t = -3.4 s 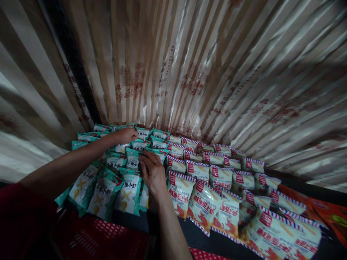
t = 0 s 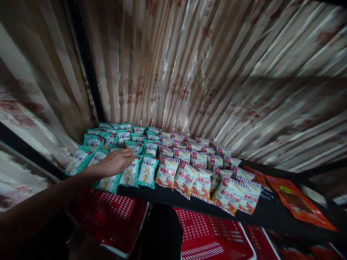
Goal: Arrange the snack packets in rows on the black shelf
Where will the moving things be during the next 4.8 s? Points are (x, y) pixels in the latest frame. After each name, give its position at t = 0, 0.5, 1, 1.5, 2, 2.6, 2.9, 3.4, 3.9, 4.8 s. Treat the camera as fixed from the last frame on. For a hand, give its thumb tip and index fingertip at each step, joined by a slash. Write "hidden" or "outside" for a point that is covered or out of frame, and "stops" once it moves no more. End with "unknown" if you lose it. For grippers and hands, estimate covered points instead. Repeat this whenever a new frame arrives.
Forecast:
left hand: (132, 163)/(134, 164) (120, 202)/(133, 192) (117, 201)/(124, 186) (119, 201)/(124, 186) (121, 201)/(124, 186) (119, 199)/(123, 185) (118, 195)/(122, 182) (121, 186)/(122, 171) (120, 181)/(122, 167) (121, 179)/(122, 166)

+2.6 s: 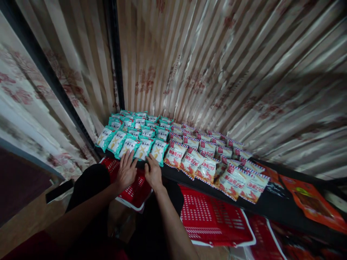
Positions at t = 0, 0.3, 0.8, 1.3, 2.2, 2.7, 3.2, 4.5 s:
left hand: (136, 168)/(139, 159) (135, 165)/(138, 156) (137, 159)/(139, 148) (136, 156)/(139, 144) (137, 155)/(139, 144) (139, 156)/(139, 145) (145, 163)/(152, 156) (155, 162)/(158, 151)
right hand: (147, 164)/(145, 156) (147, 163)/(145, 155) (144, 136)/(140, 132) (137, 129)/(136, 130) (134, 124)/(133, 124) unknown

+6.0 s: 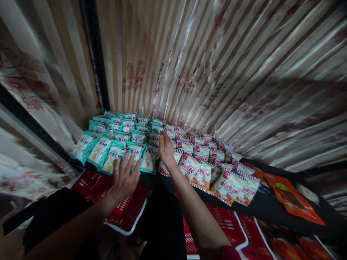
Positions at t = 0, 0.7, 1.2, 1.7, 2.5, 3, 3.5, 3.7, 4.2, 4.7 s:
left hand: (138, 171)/(140, 158) (114, 162)/(108, 150) (115, 157)/(110, 147) (116, 157)/(110, 146) (119, 160)/(115, 148) (122, 161)/(118, 149) (145, 180)/(148, 168) (160, 184)/(165, 173) (167, 177)/(173, 168) (170, 154)/(175, 150)
right hand: (161, 135)/(159, 131) (129, 173)/(128, 161) (130, 172)/(128, 159) (129, 172)/(128, 159) (130, 172)/(129, 160) (129, 173)/(128, 161) (169, 179)/(177, 166) (171, 178)/(176, 166) (172, 174)/(174, 163) (182, 150)/(177, 145)

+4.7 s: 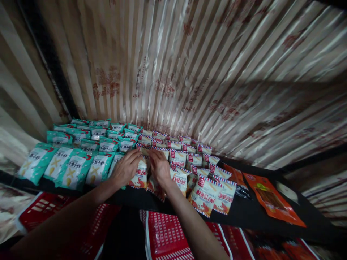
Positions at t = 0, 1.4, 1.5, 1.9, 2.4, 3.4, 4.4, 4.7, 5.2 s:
left hand: (137, 163)/(143, 158) (139, 145)/(138, 148) (139, 146)/(138, 148) (140, 145)/(139, 147) (139, 145)/(139, 148) (143, 136)/(143, 138) stops
right hand: (150, 158)/(146, 152) (148, 142)/(145, 142) (151, 139)/(149, 139) (152, 138)/(151, 138) (149, 137)/(149, 137) (152, 132)/(150, 132) (147, 131)/(146, 131) (148, 131)/(147, 130) (161, 139)/(156, 139)

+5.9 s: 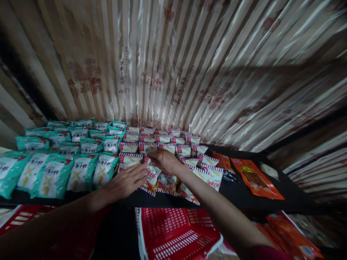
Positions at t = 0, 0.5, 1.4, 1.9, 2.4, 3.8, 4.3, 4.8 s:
left hand: (140, 183)/(147, 179) (141, 191)/(150, 184) (142, 191)/(149, 182) (141, 187)/(149, 182) (141, 138)/(142, 139) (142, 135)/(141, 138) stops
right hand: (151, 165)/(149, 159) (148, 159)/(146, 154) (143, 142)/(145, 144) (143, 142)/(145, 144) (151, 135)/(151, 137) (151, 131)/(150, 132) (150, 129)/(149, 128) (149, 129)/(148, 129)

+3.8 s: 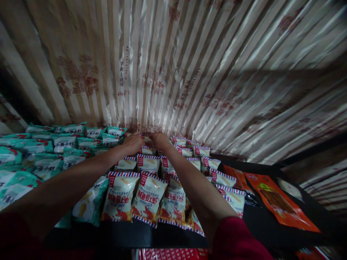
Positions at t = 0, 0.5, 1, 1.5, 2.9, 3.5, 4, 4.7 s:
white shrimp snack packet with striped edges: (173, 203) (173, 203) (173, 203) (173, 203) (173, 203) (176, 206) (178, 216) (178, 219)
left hand: (141, 144)/(140, 147) (142, 144)/(140, 147) (142, 144)/(140, 148) (142, 144)/(140, 147) (167, 179)/(166, 180) (183, 219)/(181, 210) outside/(197, 250) outside/(208, 258)
right hand: (152, 139)/(150, 140) (151, 137)/(150, 135) (150, 136)/(148, 136) (149, 136)/(147, 137) (165, 154)/(158, 155) (181, 182)/(174, 181) (202, 235)/(189, 228) outside

